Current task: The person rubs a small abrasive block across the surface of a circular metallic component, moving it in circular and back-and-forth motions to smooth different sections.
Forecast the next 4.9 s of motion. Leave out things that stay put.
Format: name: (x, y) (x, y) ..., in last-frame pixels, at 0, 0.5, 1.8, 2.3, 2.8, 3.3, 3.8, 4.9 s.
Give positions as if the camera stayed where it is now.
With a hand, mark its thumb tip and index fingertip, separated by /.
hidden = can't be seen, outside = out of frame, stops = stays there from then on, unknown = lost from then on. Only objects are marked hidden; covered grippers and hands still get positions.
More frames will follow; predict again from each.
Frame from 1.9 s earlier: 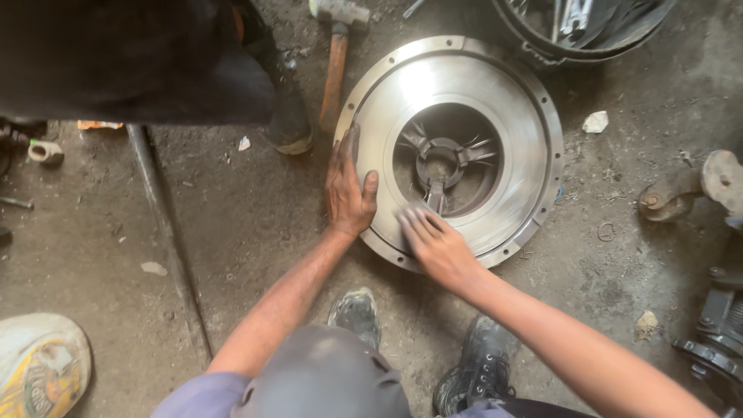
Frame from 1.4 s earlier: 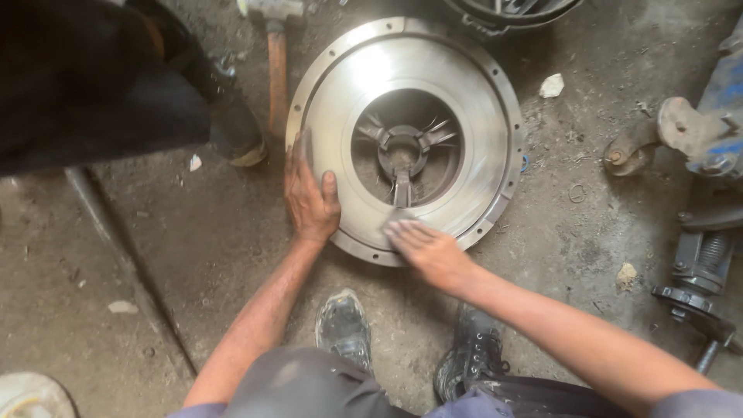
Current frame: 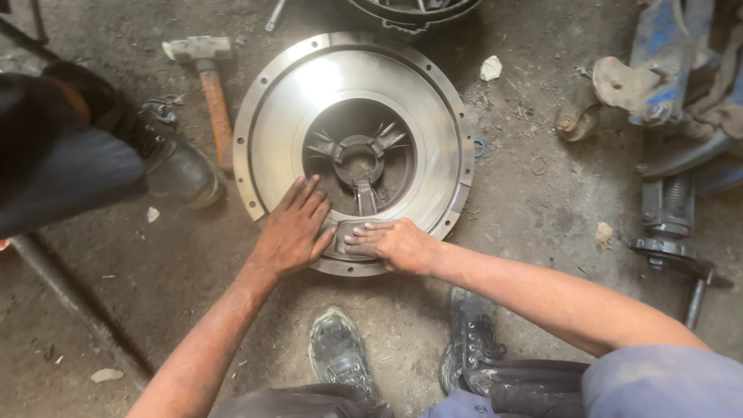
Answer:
small grey abrasive block: (354, 237) (412, 187) (429, 156) (371, 74) (422, 168) (400, 222) (349, 221) (332, 220)
left hand: (336, 228)/(326, 199) (336, 221)/(327, 205) (332, 217)/(328, 205) (332, 211)/(330, 200) (325, 208)/(323, 188) (276, 199)/(257, 165) (269, 192)/(247, 162) (260, 195)/(239, 163)
right hand: (390, 259)/(352, 244) (413, 214)/(404, 183) (436, 181)/(418, 145) (393, 101)/(363, 69) (425, 190)/(417, 151) (421, 240)/(389, 217) (370, 248)/(340, 221) (341, 243)/(323, 213)

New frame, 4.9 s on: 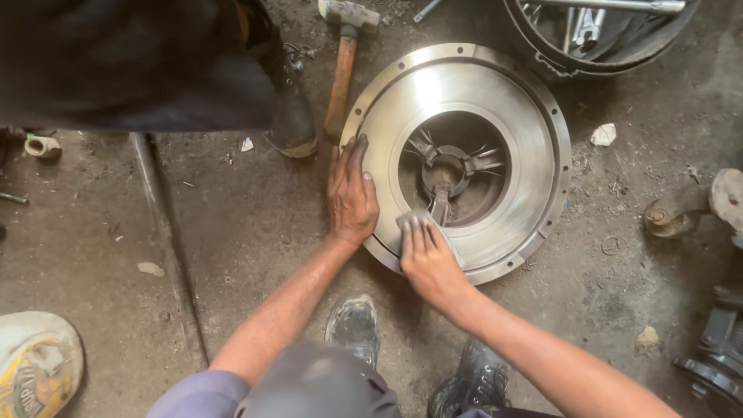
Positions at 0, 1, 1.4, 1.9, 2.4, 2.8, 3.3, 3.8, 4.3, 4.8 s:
small grey abrasive block: (414, 224) (391, 186) (382, 150) (379, 119) (392, 107) (376, 179) (488, 86) (513, 121) (534, 184) (384, 208)
left hand: (366, 176)/(360, 141) (360, 171)/(352, 140) (361, 173)/(352, 141) (361, 174)/(336, 139) (366, 176)/(344, 140) (367, 177)/(347, 139) (369, 178)/(350, 142) (371, 181)/(352, 147) (371, 171)/(353, 135) (372, 179)/(348, 138)
right hand: (415, 248)/(409, 215) (395, 211)/(390, 181) (388, 190)/(376, 156) (388, 163)/(371, 131) (406, 134)/(384, 100) (394, 204)/(372, 185) (473, 125)/(476, 78) (506, 146)/(509, 109) (517, 212)/(529, 177) (391, 239)/(378, 208)

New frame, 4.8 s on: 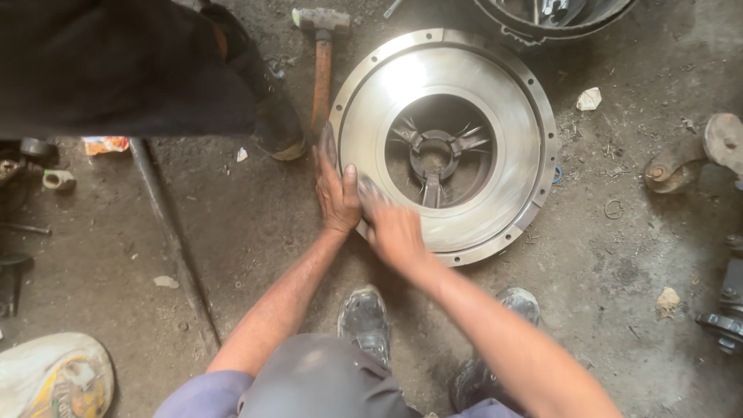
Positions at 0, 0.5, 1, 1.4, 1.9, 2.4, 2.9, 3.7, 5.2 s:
small grey abrasive block: (369, 194) (455, 229) (430, 221) (398, 192) (420, 202) (399, 188) (388, 178) (424, 221) (415, 227)
left hand: (350, 165)/(323, 128) (354, 166)/(330, 125) (352, 164)/(328, 124) (351, 161)/(327, 123) (355, 164)/(333, 126) (354, 165)/(334, 129) (355, 168)/(334, 131) (401, 234)/(421, 210) (403, 239)/(409, 221)
right hand: (379, 224)/(363, 195) (456, 249)/(423, 234) (431, 254)/(402, 232) (395, 229)/(368, 210) (420, 223)/(395, 204) (397, 209)/(374, 186) (392, 201)/(381, 175) (423, 245)/(416, 225) (425, 260)/(420, 221)

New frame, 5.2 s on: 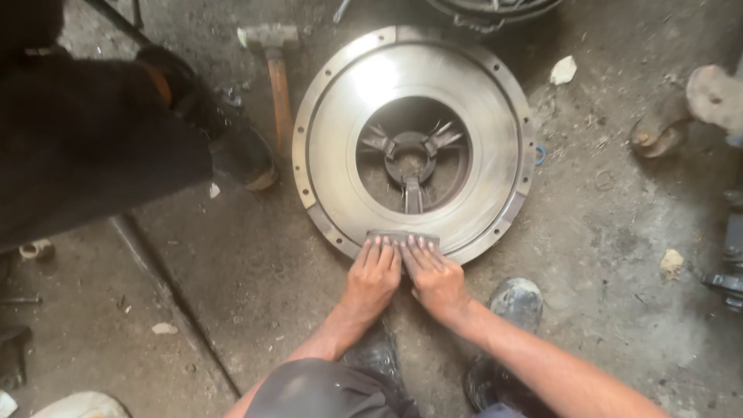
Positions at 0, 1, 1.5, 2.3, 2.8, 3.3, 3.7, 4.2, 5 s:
small grey abrasive block: (402, 239) (383, 198) (378, 176) (375, 196) (381, 209) (388, 213) (394, 233) (398, 233) (426, 244)
left hand: (391, 255)/(394, 235) (371, 220)/(372, 206) (363, 205)/(365, 194) (359, 213)/(363, 200) (368, 226)/(372, 213) (372, 229)/(377, 216) (379, 245)/(382, 232) (382, 250)/(386, 236) (415, 264)/(416, 259)
right hand: (419, 270)/(406, 232) (394, 239)/(387, 203) (390, 215)/(383, 189) (385, 224)/(379, 198) (396, 239)/(388, 211) (400, 242)/(392, 215) (405, 256)/(397, 228) (412, 257)/(402, 229) (456, 270)/(430, 241)

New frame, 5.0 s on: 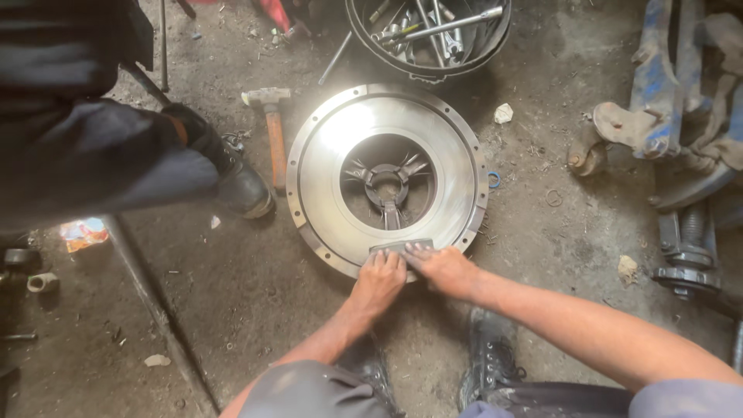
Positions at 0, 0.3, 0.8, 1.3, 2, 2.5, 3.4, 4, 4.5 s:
small grey abrasive block: (401, 248) (423, 243) (439, 219) (428, 212) (430, 218) (430, 216) (427, 231) (428, 201) (429, 194)
left hand: (392, 266)/(393, 262) (404, 246)/(408, 247) (417, 231)/(422, 229) (424, 241)/(423, 224) (430, 238)/(424, 226) (429, 222)/(426, 216) (415, 241)/(417, 228) (412, 211)/(416, 196) (414, 208)/(414, 196)
right hand: (427, 271)/(403, 245) (449, 252)/(435, 243) (459, 234)/(451, 225) (449, 238)/(436, 216) (445, 230)/(441, 213) (439, 226)/(435, 208) (435, 225)/(433, 216) (440, 200)/(433, 190) (440, 194)/(431, 180)

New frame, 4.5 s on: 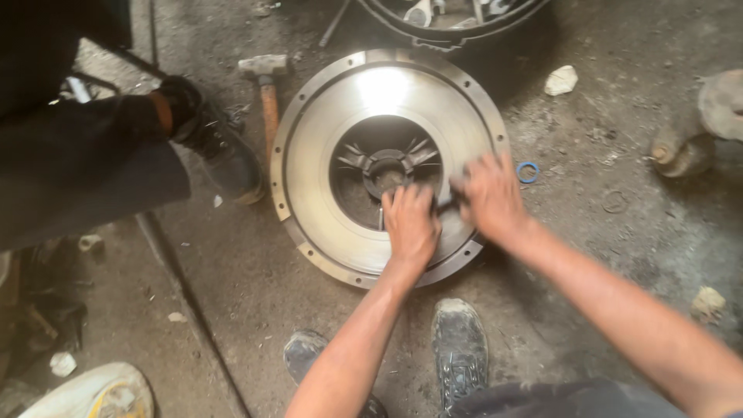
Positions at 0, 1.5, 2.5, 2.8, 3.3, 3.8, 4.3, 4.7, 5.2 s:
small grey abrasive block: (448, 203) (439, 223) hidden hidden (410, 229) (393, 231) (386, 249) (373, 219) (382, 223)
left hand: (427, 216)/(430, 203) (422, 234)/(423, 219) (425, 224)/(419, 208) (408, 213)/(402, 207) (400, 224)/(393, 221) (380, 234)/(375, 224) (364, 253)/(369, 237) (361, 224)/(362, 207) (362, 223)/(367, 213)
right hand: (463, 205)/(453, 187) (452, 220)/(445, 199) (451, 204)/(446, 187) (427, 206)/(424, 193) (418, 218)/(416, 210) (403, 232)/(399, 207) (403, 244)/(393, 228) (392, 224)/(387, 206) (400, 231)/(394, 213)

